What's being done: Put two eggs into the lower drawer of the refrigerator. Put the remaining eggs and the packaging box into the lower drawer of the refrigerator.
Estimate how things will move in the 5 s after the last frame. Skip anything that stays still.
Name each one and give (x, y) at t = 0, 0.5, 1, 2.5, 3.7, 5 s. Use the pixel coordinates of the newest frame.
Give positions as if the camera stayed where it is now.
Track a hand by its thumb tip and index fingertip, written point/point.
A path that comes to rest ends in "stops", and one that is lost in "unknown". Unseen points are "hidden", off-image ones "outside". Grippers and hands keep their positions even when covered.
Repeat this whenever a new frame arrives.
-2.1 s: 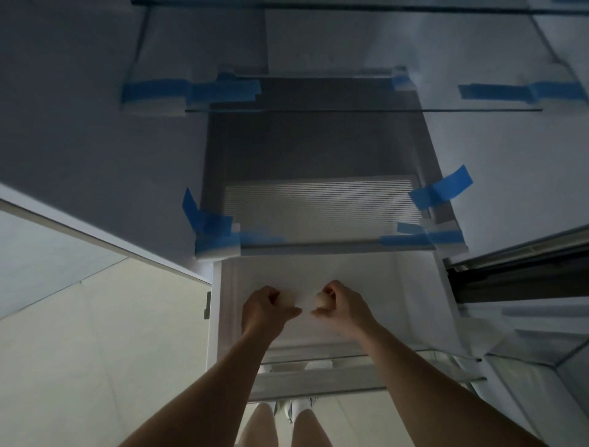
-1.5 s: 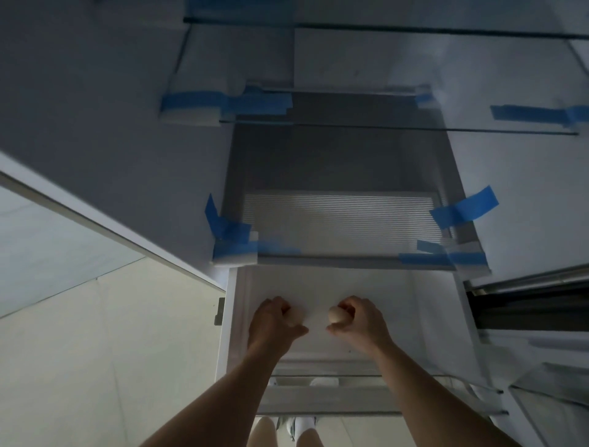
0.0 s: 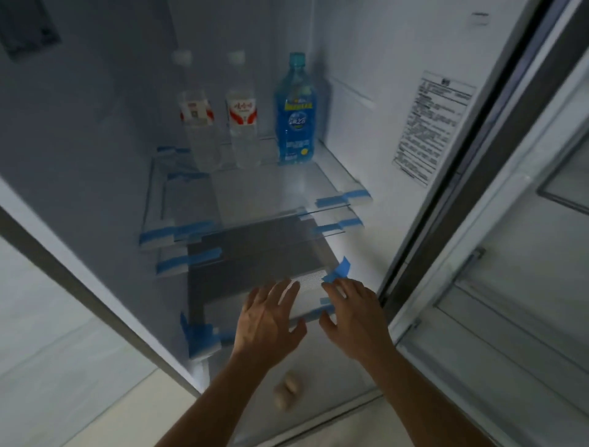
left hand: (307, 321)/(296, 282) (385, 395)/(388, 352) outside unknown
right hand: (317, 320)/(326, 290) (420, 414)/(440, 387) outside unknown

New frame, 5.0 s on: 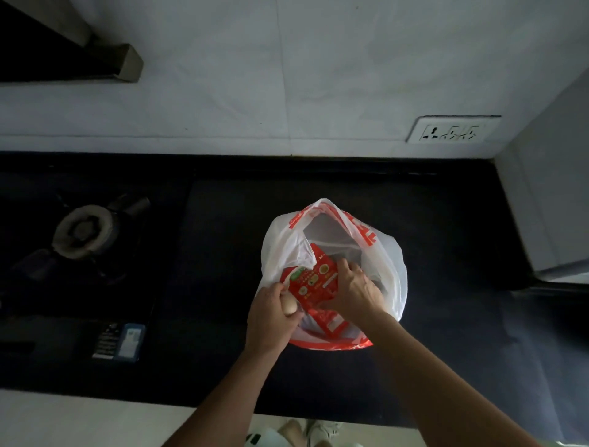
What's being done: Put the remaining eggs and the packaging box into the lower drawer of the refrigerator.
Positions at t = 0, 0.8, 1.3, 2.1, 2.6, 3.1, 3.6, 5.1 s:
beige egg: (289, 303) (308, 298) (304, 327) (163, 422) outside hidden hidden hidden
red food packet: (318, 290) (386, 296) (378, 346) (265, 366) outside outside outside hidden
left hand: (306, 312)/(290, 289) (331, 303)/(322, 293) (335, 330)/(326, 323) (201, 390)/(198, 393) outside outside unknown
right hand: (311, 304)/(336, 258) (387, 309)/(386, 296) (381, 357)/(381, 336) (260, 365)/(261, 349) outside outside outside unknown

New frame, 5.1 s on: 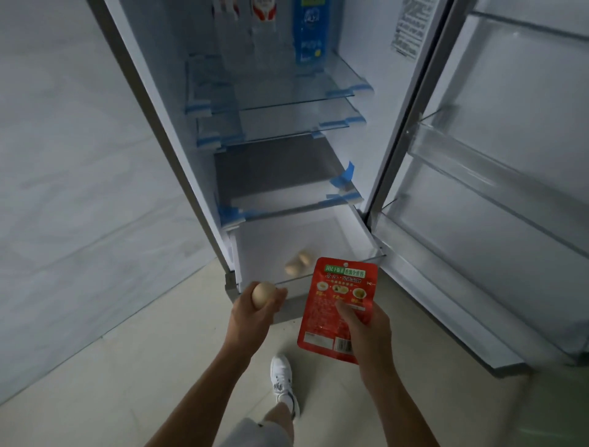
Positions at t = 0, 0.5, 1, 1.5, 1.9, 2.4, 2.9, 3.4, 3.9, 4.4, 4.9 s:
beige egg: (264, 294) (262, 213) (257, 214) (272, 253) (272, 261) (271, 257) (272, 258) (274, 247) stops
red food packet: (339, 309) (324, 218) (319, 208) (317, 226) (316, 232) (319, 230) (321, 230) (325, 220) (312, 203) (286, 187) (285, 185)
left hand: (282, 288)/(275, 293) (277, 210)/(271, 216) (266, 211)/(264, 218) (279, 256)/(270, 252) (282, 266)/(271, 263) (281, 260)/(270, 258) (282, 261)/(270, 259) (279, 240)/(269, 239) (273, 214)/(263, 203) (276, 218)/(264, 201) (278, 220)/(263, 200)
right hand: (336, 304)/(340, 299) (322, 210)/(324, 208) (316, 200)/(319, 200) (314, 222)/(316, 219) (313, 227)/(316, 225) (313, 222)/(320, 225) (315, 222)/(321, 225) (322, 214)/(326, 215) (309, 196)/(313, 195) (282, 182)/(292, 179) (285, 203)/(287, 188)

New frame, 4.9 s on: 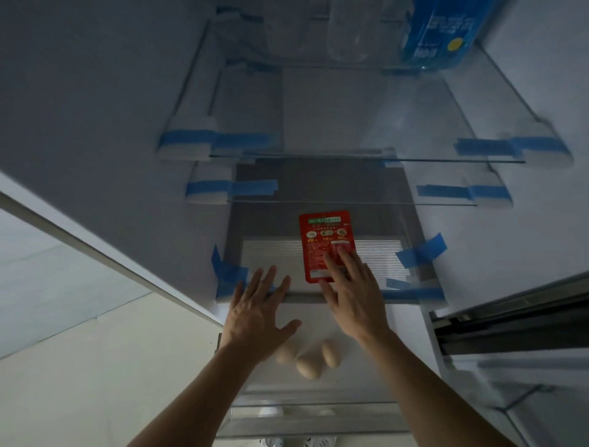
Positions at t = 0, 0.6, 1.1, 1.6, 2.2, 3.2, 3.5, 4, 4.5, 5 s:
red food packet: (328, 246) (330, 230) stops
clear plastic refrigerator drawer: (327, 367) (327, 367) (327, 367) (327, 367) (329, 341) (326, 274) (324, 266) (324, 250) (319, 259) (319, 259)
left hand: (302, 317)/(288, 271) (302, 324)/(287, 271) (299, 343)/(293, 291) (300, 342)/(294, 292) (309, 368)/(294, 294) (281, 332)/(278, 285) (280, 323)/(277, 269) (282, 308)/(273, 260) (294, 314)/(285, 260) (358, 378)/(360, 312)
right hand: (320, 285)/(329, 253) (331, 279)/(341, 246) (335, 417)/(341, 370) (341, 438)/(345, 386) (334, 392)/(348, 342) (342, 329)/(358, 284) (342, 320)/(360, 271) (341, 307)/(365, 259) (338, 314)/(362, 263) (401, 365)/(425, 309)

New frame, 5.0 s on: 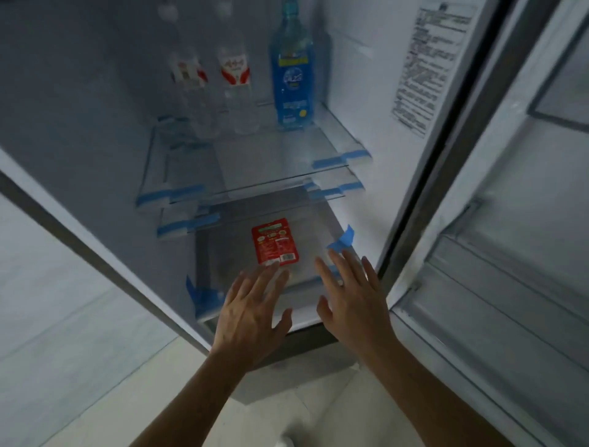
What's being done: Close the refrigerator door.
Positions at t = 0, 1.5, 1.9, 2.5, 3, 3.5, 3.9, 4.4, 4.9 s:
grey refrigerator door: (511, 267) (511, 267) (511, 267) (546, 395) (430, 344) (294, 213) (288, 188) (289, 162) (274, 150)
left hand: (293, 314)/(285, 273) (409, 439)/(462, 404) outside outside outside outside outside (57, 423)/outside (112, 354)/(35, 290)
right hand: (320, 300)/(322, 260) outside outside outside outside outside outside (124, 353)/(118, 280) (170, 314)/(158, 250)

